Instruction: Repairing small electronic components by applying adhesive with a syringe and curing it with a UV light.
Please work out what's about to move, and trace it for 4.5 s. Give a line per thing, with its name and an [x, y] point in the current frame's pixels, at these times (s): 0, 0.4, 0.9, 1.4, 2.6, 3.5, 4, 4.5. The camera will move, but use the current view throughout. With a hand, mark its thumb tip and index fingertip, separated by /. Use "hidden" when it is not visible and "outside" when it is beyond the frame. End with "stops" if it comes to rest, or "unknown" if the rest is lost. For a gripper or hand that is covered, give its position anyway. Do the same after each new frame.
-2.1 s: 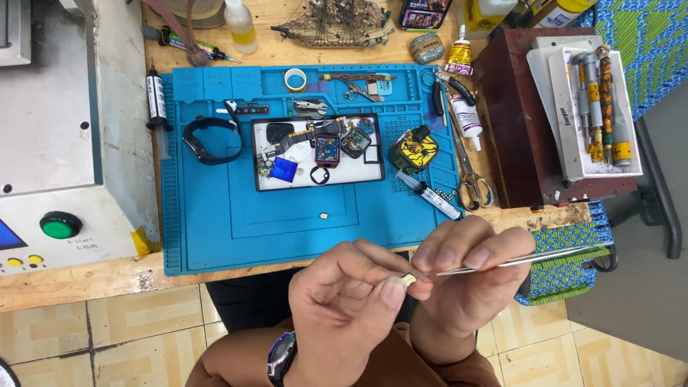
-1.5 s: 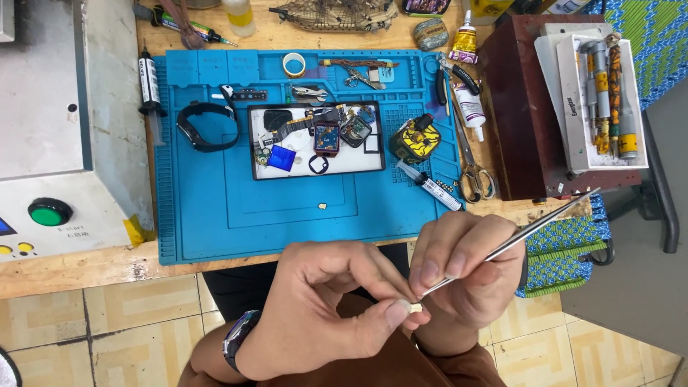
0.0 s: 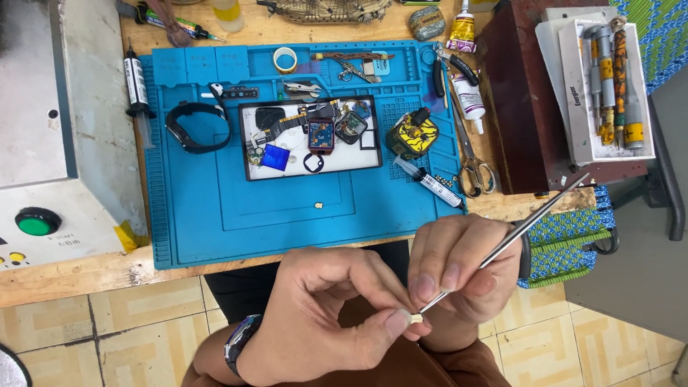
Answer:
tiny gold electronic component: [416, 318] [417, 316] [417, 320] [417, 318] [422, 315] [422, 311] [423, 279] [427, 300]
long thin metal pick tool: [503, 244] [504, 240] [504, 240] [502, 238] [506, 235] [509, 233] [501, 219] [509, 232]
left hand: [413, 321]/[397, 320] [414, 321]/[397, 320] [416, 324]/[398, 320] [416, 322]/[397, 318] [420, 318]/[406, 316] [419, 310]/[405, 312] [416, 282]/[412, 287] [423, 300]/[411, 303]
right hand: [481, 285]/[450, 284] [481, 283]/[450, 282] [480, 284]/[450, 282] [481, 281]/[451, 280] [488, 279]/[456, 280] [489, 276]/[459, 279] [493, 237]/[461, 246] [499, 262]/[465, 266]

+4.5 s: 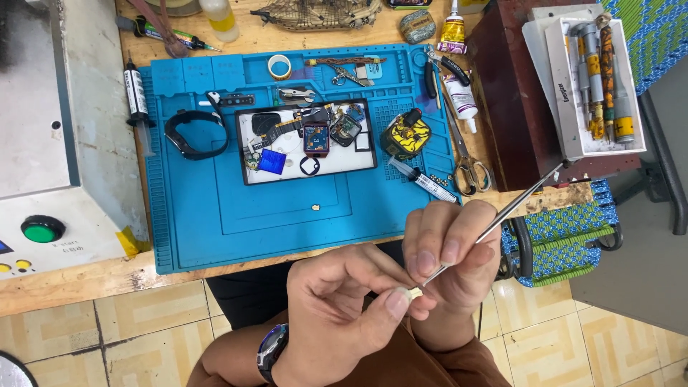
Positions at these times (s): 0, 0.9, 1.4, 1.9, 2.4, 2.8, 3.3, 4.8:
tiny gold electronic component: [415, 292] [421, 295] [423, 297] [425, 300] [427, 304] [428, 307] [422, 312] [413, 316]
long thin metal pick tool: [492, 225] [498, 227] [500, 225] [502, 227] [508, 231] [509, 234] [546, 265] [540, 270]
left hand: [411, 293]/[400, 296] [420, 293]/[406, 296] [420, 295]/[406, 299] [419, 298]/[406, 302] [422, 303]/[413, 308] [423, 306]/[414, 307] [414, 309]/[411, 312] [405, 311]/[404, 315]
right hand: [483, 254]/[452, 259] [484, 258]/[455, 264] [485, 258]/[456, 265] [489, 262]/[459, 267] [494, 269]/[464, 274] [495, 272]/[465, 277] [510, 298]/[474, 297] [493, 301]/[458, 294]

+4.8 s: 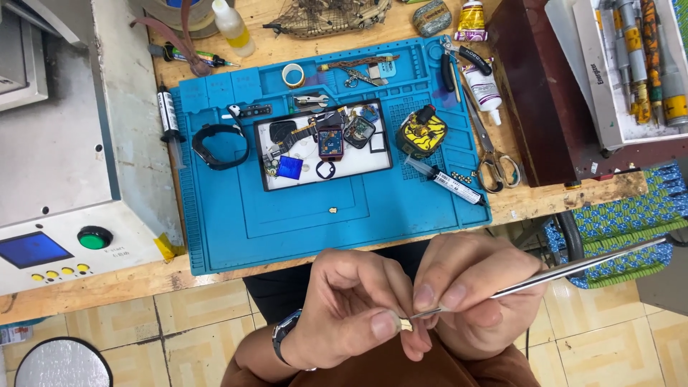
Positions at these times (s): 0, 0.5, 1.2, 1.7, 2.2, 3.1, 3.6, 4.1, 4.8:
tiny gold electronic component: [405, 325] [406, 326] [407, 326] [407, 326] [410, 326] [412, 330] [411, 327] [407, 298] [395, 264]
long thin metal pick tool: [537, 279] [538, 281] [536, 277] [537, 277] [540, 278] [549, 285] [544, 280] [527, 248] [483, 228]
left hand: [395, 319]/[398, 323] [395, 319]/[398, 323] [396, 320]/[399, 324] [396, 322]/[399, 322] [397, 322]/[400, 324] [400, 326]/[403, 327] [398, 322]/[400, 324] [399, 298]/[396, 301] [389, 273]/[386, 278]
right hand: [483, 313]/[452, 303] [484, 316]/[452, 306] [488, 317]/[456, 304] [487, 316]/[456, 305] [489, 319]/[459, 309] [492, 326]/[461, 314] [488, 322]/[458, 311] [495, 276]/[461, 273] [484, 238]/[453, 238]

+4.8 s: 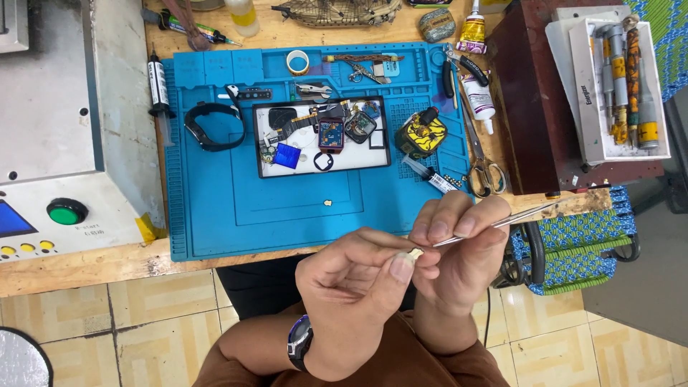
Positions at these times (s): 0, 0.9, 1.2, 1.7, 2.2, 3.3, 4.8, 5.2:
tiny gold electronic component: [415, 254] [457, 296] [455, 296] [432, 258] [374, 198] [414, 282] [411, 302] [413, 306]
long thin metal pick tool: [495, 225] [501, 210] [500, 209] [508, 211] [523, 229] [540, 277] [530, 283] [532, 289]
left hand: [409, 262]/[405, 267] [446, 301]/[437, 298] [447, 299]/[438, 299] [424, 261]/[420, 263] [367, 205]/[376, 203] [405, 285]/[405, 288] [402, 303]/[401, 306] [405, 305]/[403, 308]
right hand: [496, 234]/[464, 233] [507, 236]/[476, 254] [503, 236]/[472, 254] [509, 224]/[474, 230] [480, 225]/[452, 230] [516, 291]/[486, 283] [506, 306]/[466, 295] [500, 308]/[463, 301]

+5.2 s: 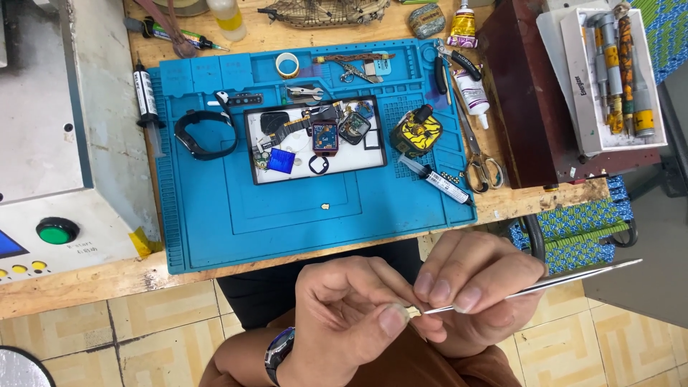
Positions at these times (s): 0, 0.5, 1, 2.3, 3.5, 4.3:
tiny gold electronic component: [413, 312] [412, 311] [409, 310] [316, 235] [325, 120] [320, 142]
long thin metal pick tool: [532, 288] [531, 288] [541, 296] [503, 155] [463, 128] [463, 128]
yellow and black UV lamp: [416, 131] [416, 131] [416, 131] [416, 131] [372, 65] [354, 102]
left hand: [404, 312]/[403, 314] [402, 312]/[402, 315] [397, 309]/[400, 311] [312, 237]/[315, 239] [317, 125]/[326, 123] [323, 143]/[323, 147]
right hand: [501, 311]/[463, 304] [498, 313]/[462, 305] [505, 323]/[463, 308] [489, 182]/[522, 217] [397, 62]/[399, 23] [375, 129]/[375, 65]

